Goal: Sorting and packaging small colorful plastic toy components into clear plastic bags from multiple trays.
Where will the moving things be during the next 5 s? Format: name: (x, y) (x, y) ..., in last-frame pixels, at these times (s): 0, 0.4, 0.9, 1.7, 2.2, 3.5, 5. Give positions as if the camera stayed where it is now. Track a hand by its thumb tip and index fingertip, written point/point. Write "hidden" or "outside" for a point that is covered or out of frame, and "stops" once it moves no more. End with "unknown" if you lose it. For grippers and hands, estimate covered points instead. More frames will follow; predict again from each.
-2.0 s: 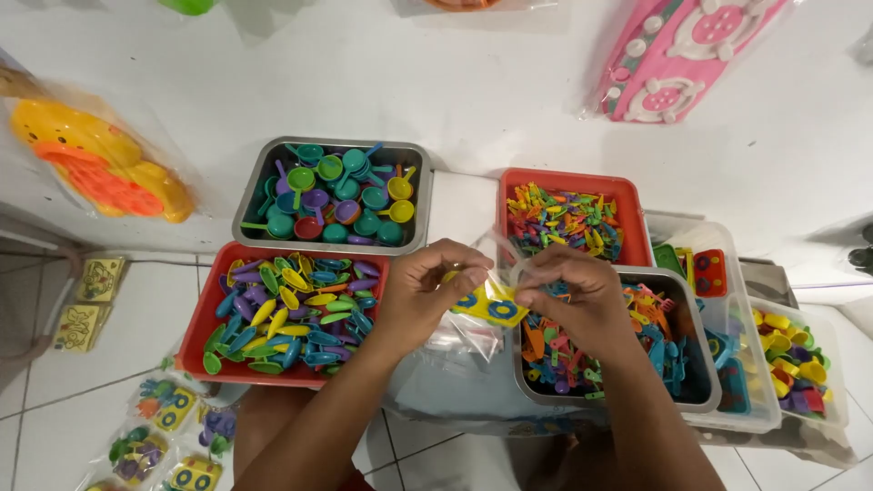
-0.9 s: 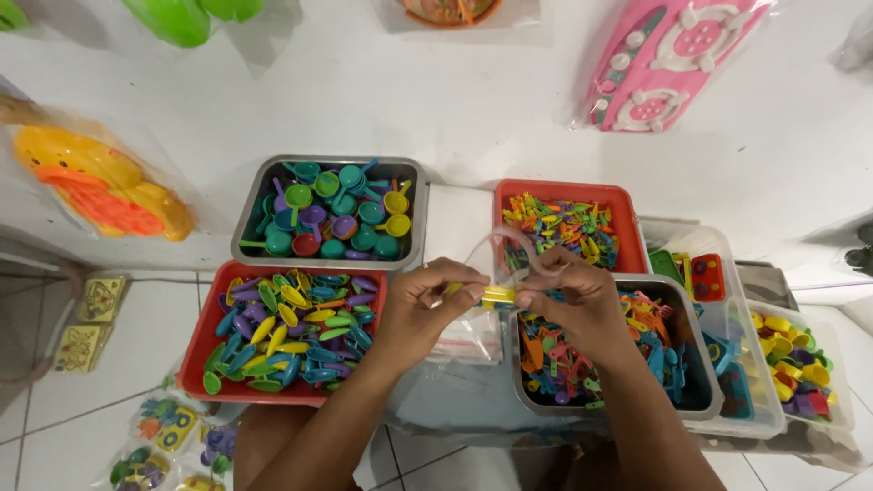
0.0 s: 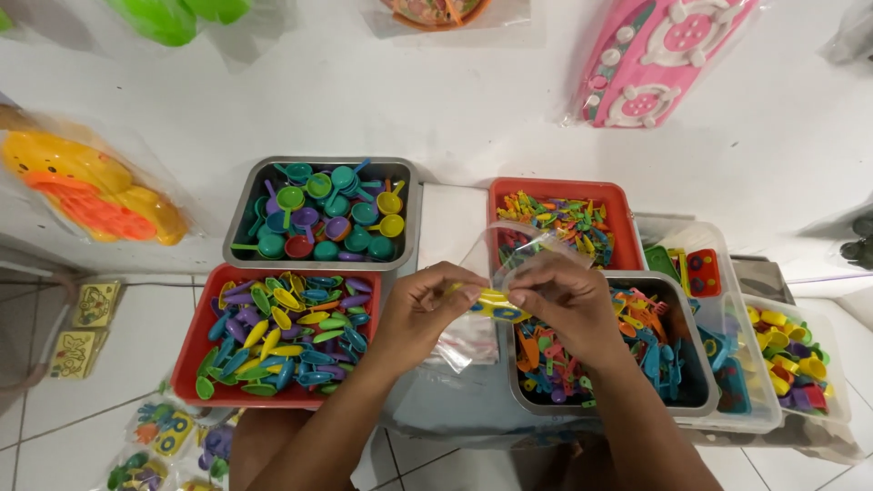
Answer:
yellow toy stove with blue burners: (494, 304) (509, 293) (512, 283) (510, 286) (489, 297) (488, 290) (501, 271)
clear plastic bag: (499, 276) (529, 258) (519, 241) (534, 245) (502, 275) (487, 216) (535, 234)
left hand: (473, 294)/(482, 285) (483, 304)/(482, 268) (466, 289)/(473, 266) (477, 293)/(476, 258) (462, 283)/(467, 267) (479, 297)/(475, 263) (457, 275)/(446, 254)
right hand: (514, 297)/(519, 288) (523, 297)/(526, 273) (539, 301)/(535, 273) (533, 301)/(541, 276) (521, 301)/(524, 292) (516, 297)/(513, 256) (525, 293)/(534, 267)

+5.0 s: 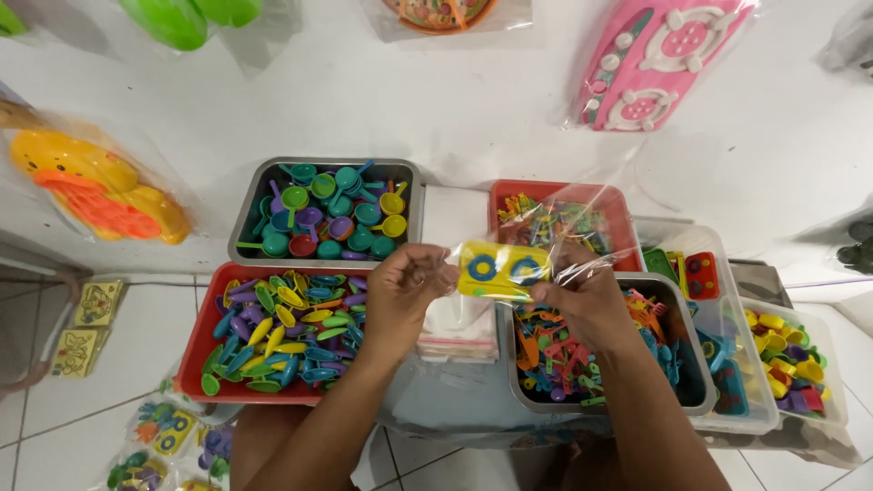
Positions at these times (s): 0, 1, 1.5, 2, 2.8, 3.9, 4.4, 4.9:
yellow toy stove with blue burners: (502, 270) (502, 264) (513, 275) (500, 267) (519, 266) (491, 257) (519, 283) (504, 264)
clear plastic bag: (535, 235) (565, 209) (570, 212) (560, 197) (542, 237) (511, 213) (555, 247) (527, 245)
left hand: (458, 274)/(448, 254) (475, 300)/(468, 264) (482, 314)/(476, 269) (481, 310)/(472, 255) (473, 291)/(458, 267) (471, 294)/(461, 264) (489, 317)/(470, 260) (468, 279)/(443, 265)
right hand: (525, 292)/(534, 266) (544, 277)/(544, 243) (554, 268)/(566, 264) (538, 283)/(554, 246) (528, 296)/(532, 267) (513, 302)/(517, 275) (545, 287)/(548, 264) (521, 301)/(527, 282)

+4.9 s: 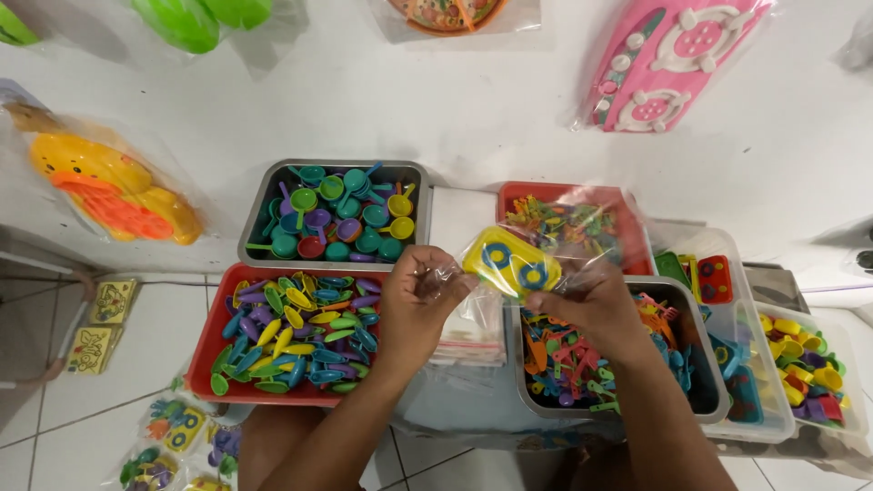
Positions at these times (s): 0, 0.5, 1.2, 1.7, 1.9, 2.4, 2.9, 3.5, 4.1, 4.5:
yellow toy stove with blue burners: (511, 265) (520, 273) (502, 264) (512, 284) (512, 279) (506, 268) (534, 272) (513, 300) (428, 232) (489, 287)
clear plastic bag: (535, 245) (546, 228) (531, 227) (533, 265) (532, 261) (535, 238) (546, 254) (547, 258) (406, 181) (518, 242)
left hand: (474, 280)/(450, 266) (484, 332)/(475, 254) (475, 297)/(469, 263) (476, 298)/(445, 266) (475, 293)/(456, 275) (465, 283)/(451, 274) (490, 329)/(491, 288) (500, 324)/(491, 304) (424, 257)/(410, 252) (471, 314)/(463, 295)
right hand: (529, 302)/(534, 283) (548, 298)/(547, 276) (535, 301)/(535, 248) (535, 294)/(534, 268) (531, 306)/(539, 262) (522, 307)/(529, 257) (569, 281)/(567, 255) (547, 288)/(537, 264) (496, 327)/(497, 313) (523, 315)/(525, 249)

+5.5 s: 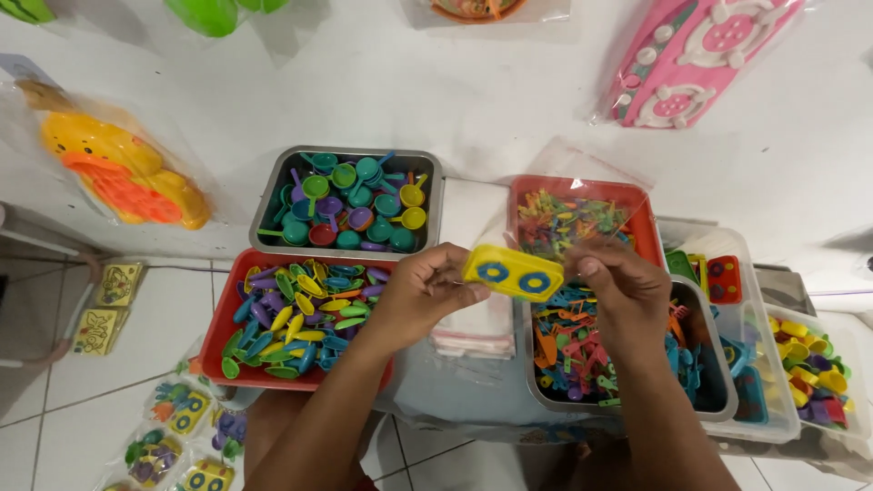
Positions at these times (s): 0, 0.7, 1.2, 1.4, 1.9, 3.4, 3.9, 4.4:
yellow toy stove with blue burners: (513, 273) (502, 289) (487, 293) (487, 284) (474, 294) (498, 303) (489, 313) (513, 263)
clear plastic bag: (548, 232) (544, 255) (538, 256) (530, 256) (520, 261) (522, 262) (516, 263) (551, 241)
left hand: (482, 294)/(480, 271) (481, 289)/(483, 267) (478, 282)/(481, 265) (476, 274)/(479, 261) (469, 267)/(468, 254) (502, 305)/(503, 277) (499, 300)/(498, 289) (445, 256)/(483, 231)
right hand: (584, 259)/(572, 255) (543, 279)/(548, 273) (545, 282)/(546, 270) (525, 297)/(547, 228) (507, 294)/(508, 277) (533, 281)/(526, 284) (515, 309)/(520, 302) (551, 269)/(555, 276)

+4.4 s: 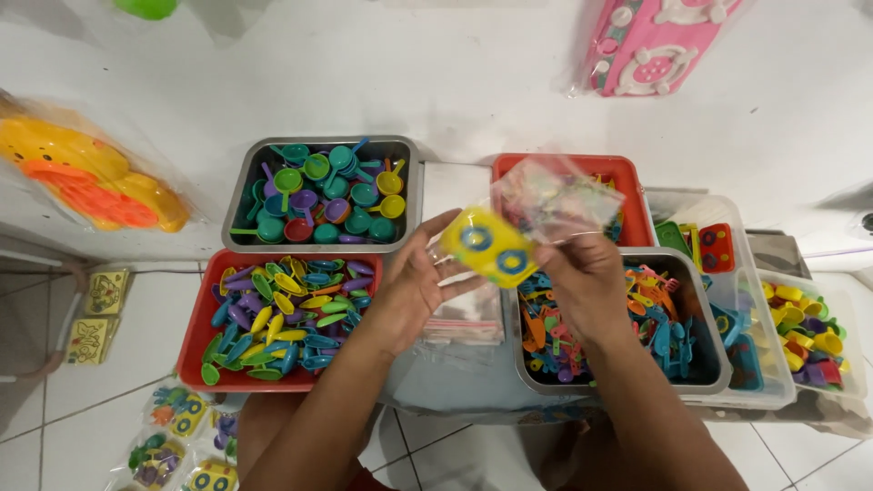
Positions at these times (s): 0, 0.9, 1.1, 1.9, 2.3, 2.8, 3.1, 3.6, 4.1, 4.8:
yellow toy stove with blue burners: (491, 247) (494, 241) (494, 240) (471, 269) (466, 267) (466, 270) (495, 298) (489, 319) (474, 341) (454, 339)
clear plastic bag: (529, 221) (536, 222) (531, 228) (518, 244) (509, 240) (503, 246) (507, 263) (502, 282) (508, 280) (508, 273)
left hand: (416, 245)/(460, 215) (487, 290)/(471, 262) (487, 285)/(472, 262) (471, 272)/(466, 245) (462, 274)/(457, 243) (448, 260)/(454, 237) (472, 281)/(475, 269) (480, 292)/(479, 271) (468, 307)/(487, 288) (461, 328)/(477, 286)
right hand: (532, 250)/(536, 257) (543, 247)/(556, 256) (537, 247)/(552, 262) (521, 269)/(536, 266) (510, 269)/(517, 262) (510, 277)/(518, 261) (521, 288)/(521, 269) (533, 267)/(528, 259) (540, 263)/(541, 255) (577, 242)/(579, 236)

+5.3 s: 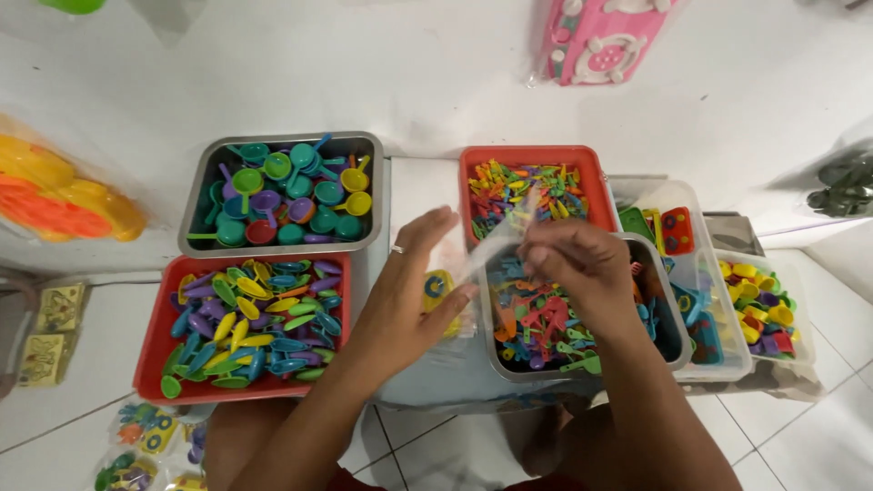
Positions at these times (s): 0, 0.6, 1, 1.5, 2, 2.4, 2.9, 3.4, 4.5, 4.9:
yellow toy stove with blue burners: (439, 297) (449, 405) (444, 351) (430, 317) (430, 320) (416, 328) (406, 334) (393, 337) (391, 339) (382, 341)
clear plastic bag: (475, 266) (475, 354) (447, 275) (426, 258) (430, 261) (417, 286) (405, 298) (396, 299) (391, 296) (383, 298)
red plastic toy utensil set: hidden hidden (549, 309) (543, 310) (534, 286) (514, 277) (452, 249) (423, 220) (399, 241) (388, 250)
left hand: (472, 286)/(459, 213) (482, 370)/(491, 351) (429, 256)/(431, 243) (410, 239)/(412, 221) (420, 246)/(419, 219) (419, 250)/(426, 225) (423, 260)/(427, 241) (414, 260)/(416, 236) (393, 242)/(402, 220) (387, 243)/(396, 217)
right hand: (529, 251)/(529, 235) (513, 342)/(520, 343) (547, 227)/(528, 220) (532, 308)/(523, 304) (549, 266)/(547, 253) (557, 277)/(555, 264) (508, 256)/(503, 234) (483, 228)/(477, 211) (462, 242)/(434, 210) (452, 242)/(430, 219)

